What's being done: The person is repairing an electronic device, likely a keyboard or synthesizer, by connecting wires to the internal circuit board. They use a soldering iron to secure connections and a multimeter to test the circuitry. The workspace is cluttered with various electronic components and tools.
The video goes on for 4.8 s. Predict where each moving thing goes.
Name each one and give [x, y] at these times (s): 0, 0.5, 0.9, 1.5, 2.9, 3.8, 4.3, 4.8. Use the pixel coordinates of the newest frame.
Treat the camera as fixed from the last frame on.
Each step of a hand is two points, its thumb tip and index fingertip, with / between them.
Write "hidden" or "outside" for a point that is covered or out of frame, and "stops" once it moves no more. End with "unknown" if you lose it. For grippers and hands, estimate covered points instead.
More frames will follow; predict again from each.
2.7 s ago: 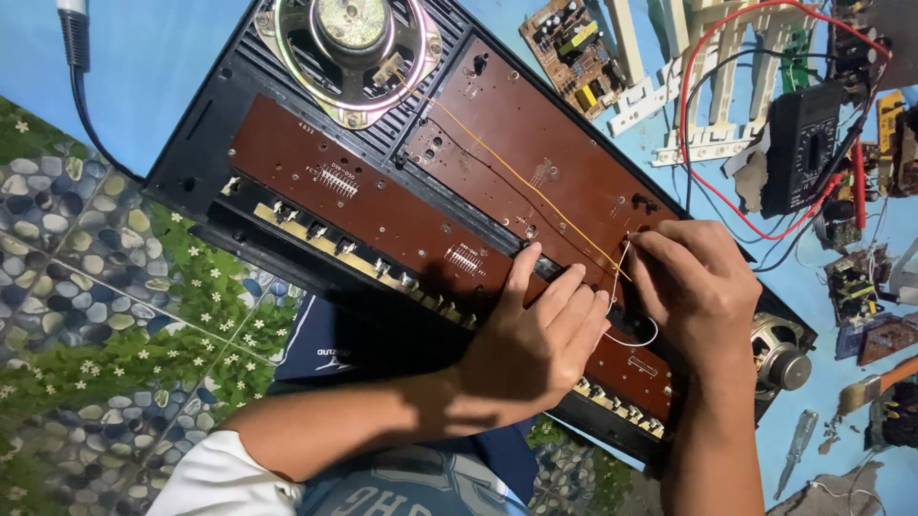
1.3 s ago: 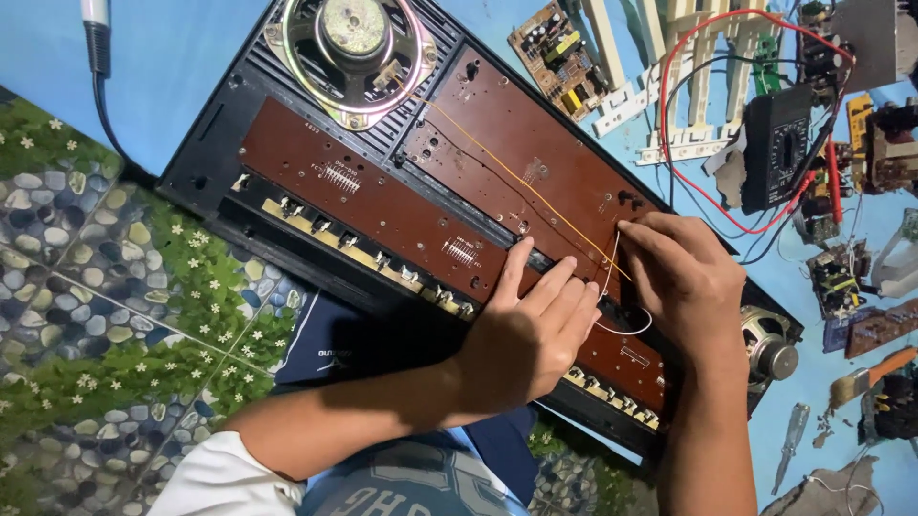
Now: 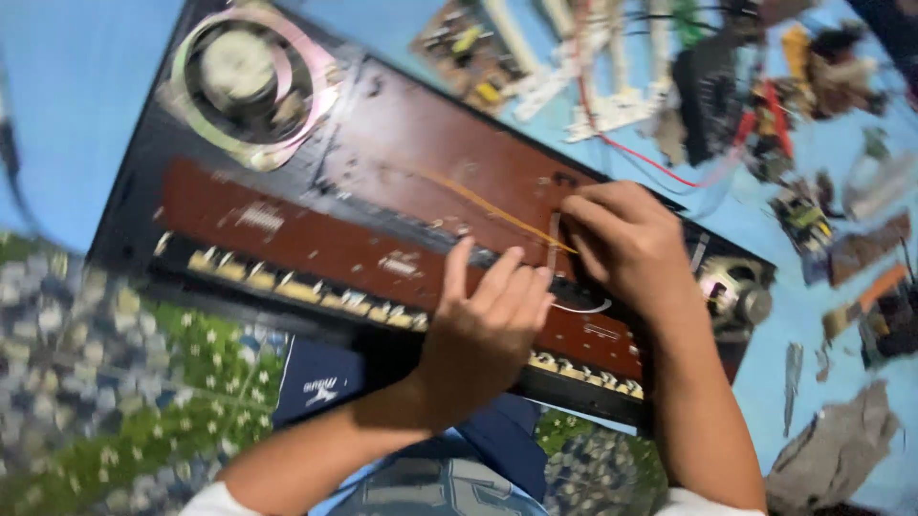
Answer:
thin white wire with curved end: [551, 275] [560, 280] [563, 266] [578, 214] stops
short thin white wire: hidden hidden hidden hidden hidden [568, 396] [551, 377] [540, 406]
left hand: [545, 298]/[541, 269] [533, 303]/[551, 273] [534, 294]/[540, 278] [532, 328]/[551, 305] [418, 367]/[428, 367] [546, 453]/[575, 386] [532, 444]/[536, 439] [529, 433]/[487, 437]
right hand: [575, 226]/[567, 203] [566, 233]/[564, 209] [582, 235]/[585, 218] [859, 380]/[889, 348] [763, 170]/[771, 158] [573, 418]/[585, 421] [549, 365]/[582, 337] [550, 388]/[557, 384]

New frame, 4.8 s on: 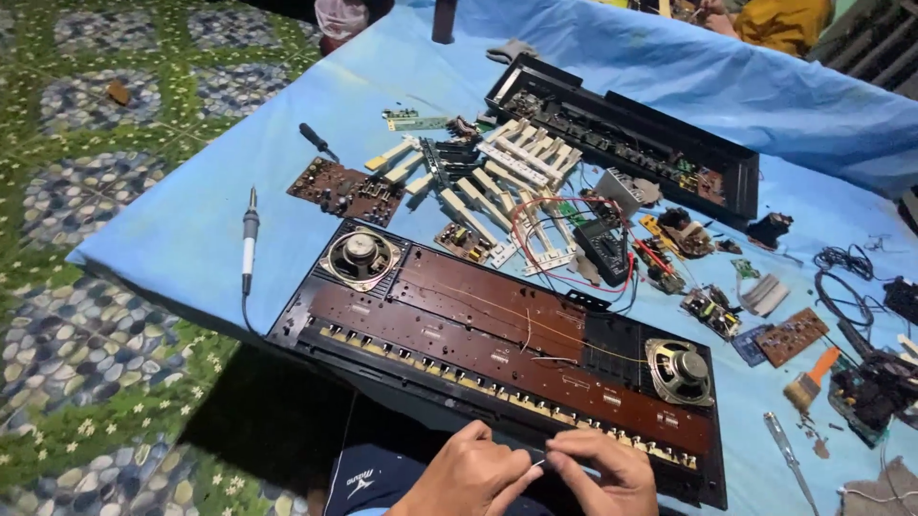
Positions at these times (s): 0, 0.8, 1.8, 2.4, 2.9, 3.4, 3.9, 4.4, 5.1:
short thin white wire: [541, 463] [526, 468] [550, 480] [545, 468] [541, 459] [527, 455] [510, 449] [514, 424] [526, 417]
left hand: [533, 470]/[505, 481] [524, 470]/[498, 490] [537, 500]/[502, 514] [527, 488]/[518, 511] [530, 500]/[531, 512] [489, 503]/[495, 501] [495, 462]/[488, 478] [503, 429]/[504, 468] [504, 431]/[498, 472]
right hand: [552, 465]/[552, 454] [542, 479]/[536, 466] [569, 478]/[564, 458] [516, 478]/[520, 477] [538, 489]/[558, 498] [575, 474]/[576, 463] [514, 455]/[507, 449] [525, 426]/[519, 420] [552, 397]/[550, 396]

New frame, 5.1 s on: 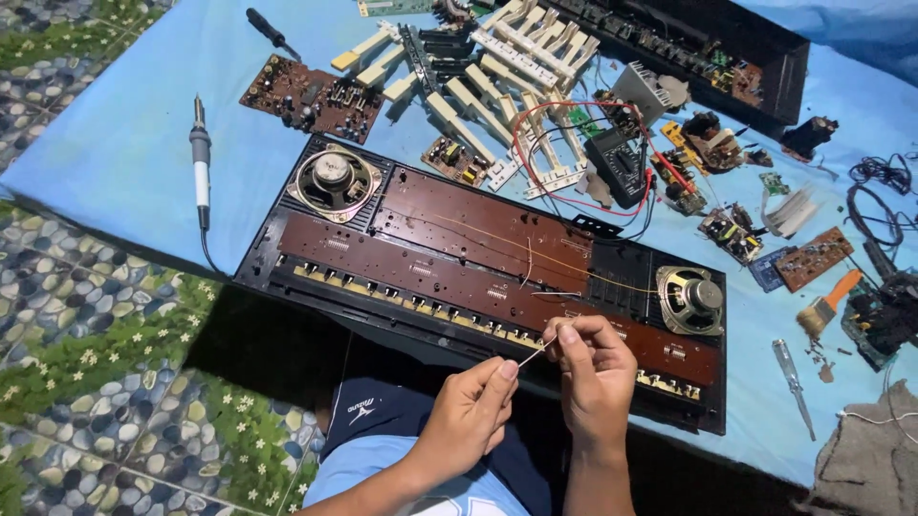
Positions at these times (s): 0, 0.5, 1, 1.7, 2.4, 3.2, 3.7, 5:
short thin white wire: [535, 354] [538, 347] [564, 335] [625, 289] [573, 288] [527, 303] [519, 327] hidden
left hand: [511, 368]/[503, 408] [503, 367]/[494, 407] [523, 364]/[518, 407] [507, 338]/[517, 331] [545, 331]/[547, 282] [514, 335]/[509, 327] [498, 343]/[501, 360] outside
right hand: [566, 333]/[563, 331] [580, 321]/[575, 315] [612, 300]/[613, 295] [672, 280]/[671, 284] [611, 272]/[601, 277] [559, 328]/[571, 287] [540, 339]/[551, 315] [606, 305]/[610, 289]

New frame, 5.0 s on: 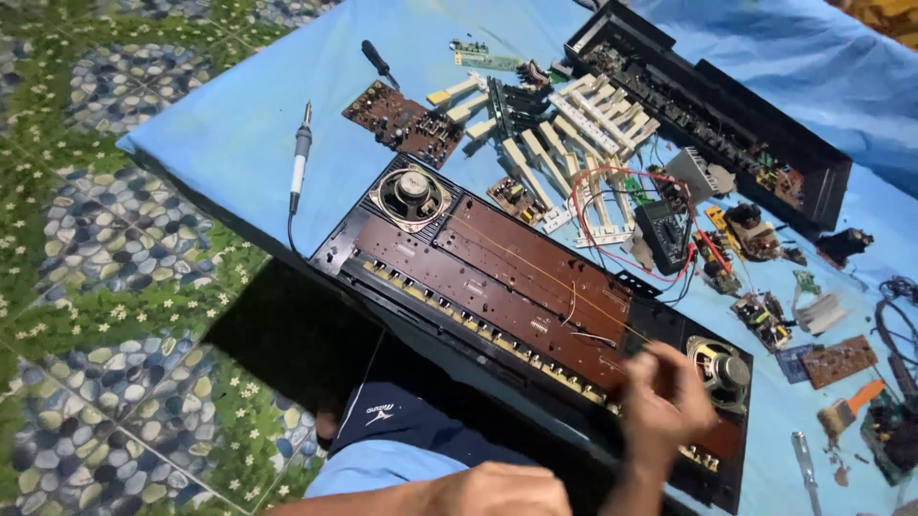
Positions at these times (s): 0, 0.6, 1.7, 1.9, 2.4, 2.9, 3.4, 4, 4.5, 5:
short thin white wire: hidden [523, 313] [547, 335] [562, 338] [633, 330] [509, 430] [511, 395] [530, 415] [663, 391] [606, 374]
left hand: outside [499, 314]/[505, 328] [524, 344]/[525, 365] [528, 354]/[525, 376] [506, 372]/[503, 395] [509, 383]/[509, 379] [505, 394]/[506, 399] [507, 402]/[506, 416] [504, 434]/[494, 428] [511, 425]/[519, 404]
right hand: [646, 361]/[654, 346] [545, 392]/[546, 378] [564, 331]/[559, 314] [593, 326]/[584, 319] [678, 347]/[679, 343] [510, 403]/[518, 376] [516, 413]/[517, 393] [552, 431]/[553, 421] [660, 423]/[671, 412] [603, 414]/[608, 403]

